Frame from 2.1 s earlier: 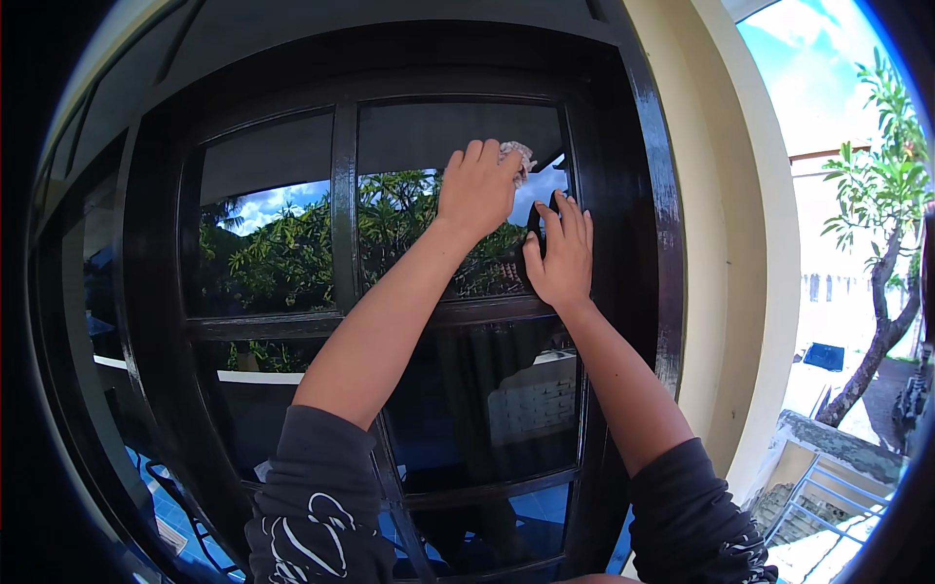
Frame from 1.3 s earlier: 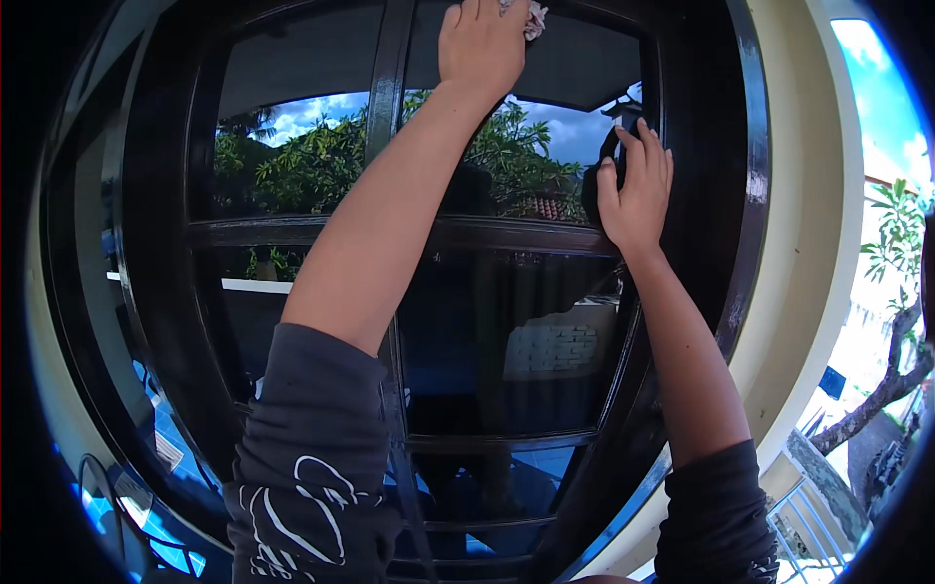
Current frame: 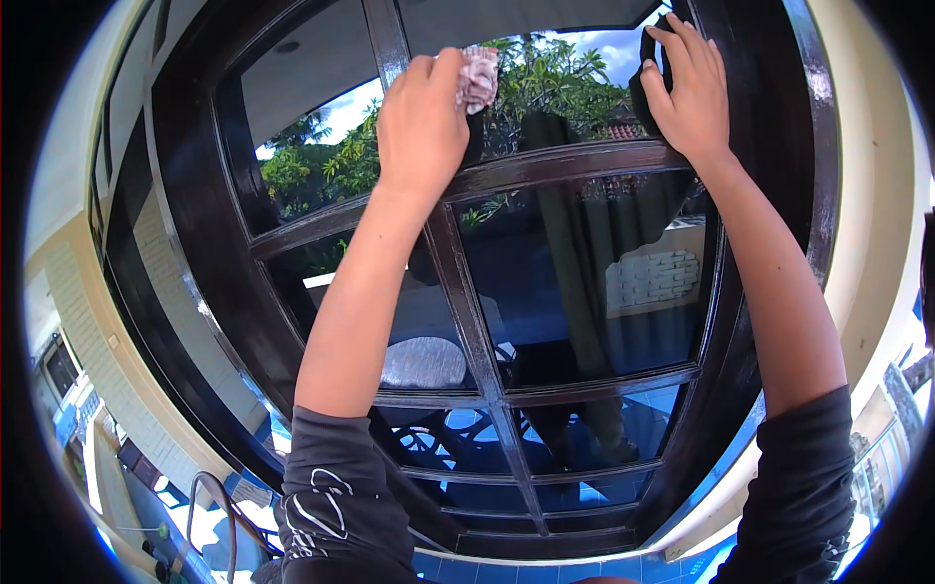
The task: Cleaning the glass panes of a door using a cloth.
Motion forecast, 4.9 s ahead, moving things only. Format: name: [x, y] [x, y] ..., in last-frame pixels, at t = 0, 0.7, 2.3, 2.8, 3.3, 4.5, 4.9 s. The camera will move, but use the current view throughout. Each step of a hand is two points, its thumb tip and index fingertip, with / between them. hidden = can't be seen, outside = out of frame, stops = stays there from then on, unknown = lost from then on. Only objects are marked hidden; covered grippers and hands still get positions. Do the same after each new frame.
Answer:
red and white checked cloth: [476, 79] [495, 137] [476, 119] [472, 100] [464, 95] [520, 99] [525, 255]
left hand: [455, 109]/[466, 76] [455, 135]/[488, 112] [451, 100]/[477, 61] [446, 78]/[484, 35] [436, 109]/[480, 52] [512, 112]/[485, 96] [537, 272]/[514, 242]
right hand: [657, 60]/[656, 30] [663, 73]/[661, 48] unknown

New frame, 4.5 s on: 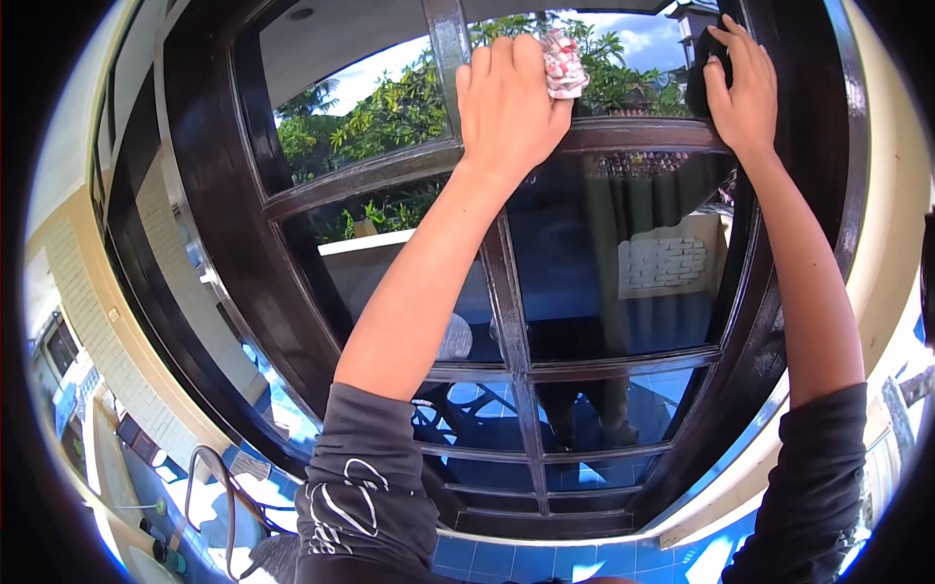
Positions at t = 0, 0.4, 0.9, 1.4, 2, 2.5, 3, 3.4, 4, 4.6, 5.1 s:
red and white checked cloth: [562, 66] [562, 224] [579, 521] [617, 538] [687, 545] [673, 526] [615, 491] [556, 69] [521, 45] [532, 47] [553, 122]
left hand: [553, 78]/[527, 59] [573, 243]/[552, 211] [590, 519]/[594, 518] [619, 524]/[621, 519] [693, 544]/[702, 516] [676, 548]/[671, 511] [591, 514]/[574, 446] [326, 190]/[307, 172] [428, 175]/[410, 151] [430, 155]/[416, 151] [426, 148]/[416, 155]
right hand: [717, 60]/[714, 30] [717, 72]/[715, 39] [682, 242]/[700, 189] [634, 551]/[624, 546] [688, 528]/[676, 523] [672, 531]/[676, 512] [620, 506]/[606, 477] [602, 80]/[546, 45] [545, 50]/[506, 30] [554, 57]/[515, 39] [567, 127]/[538, 117]

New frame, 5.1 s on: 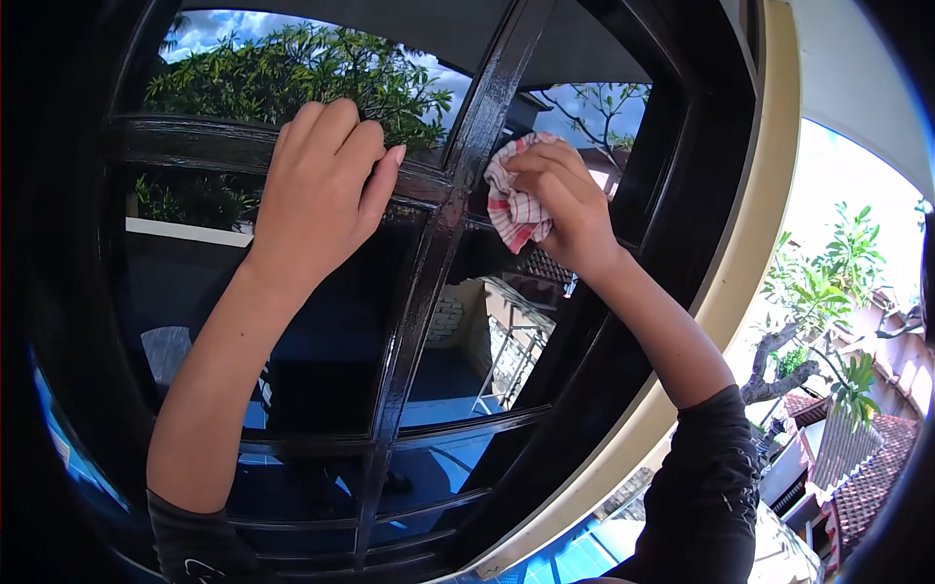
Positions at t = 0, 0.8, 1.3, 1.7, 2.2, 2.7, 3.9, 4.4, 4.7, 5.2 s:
red and white checked cloth: [519, 193] [528, 196] [569, 136] [581, 128] [590, 11] [609, 31] [627, 127] [620, 142] [589, 216] [586, 140]
left hand: [387, 153]/[376, 156] [388, 137]/[382, 138] [395, 139]/[392, 140] [394, 135]/[384, 148] [380, 147]/[375, 157] [375, 144]/[366, 159] [383, 142]/[376, 152] [395, 134]/[382, 148] [393, 130]/[375, 141] [373, 131]/[355, 135]
right hand: [521, 201]/[516, 184] [537, 190]/[529, 162] [567, 151]/[565, 118] [588, 147]/[580, 110] [607, 31]/[607, 13] [612, 51]/[615, 29] [632, 153]/[634, 123] [622, 162]/[623, 128] [600, 221]/[595, 194] [595, 150]/[598, 116]

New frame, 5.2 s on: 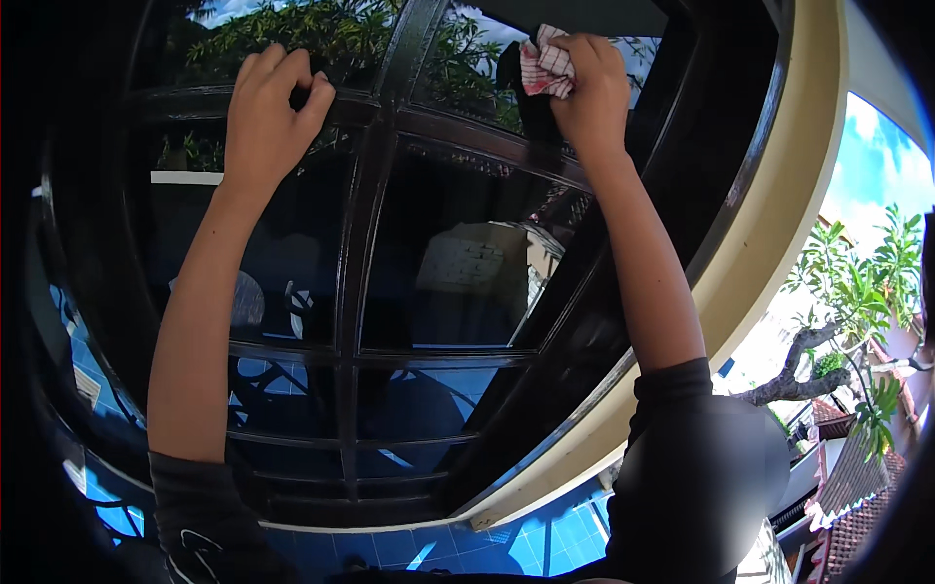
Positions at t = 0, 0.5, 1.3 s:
red and white checked cloth: [546, 63] [402, 291] [308, 502]
left hand: [316, 79]/[301, 84] [305, 78]/[289, 90] [344, 96]/[337, 82]
right hand: [561, 74]/[552, 37] [564, 192]/[559, 168] [298, 509]/[306, 493]

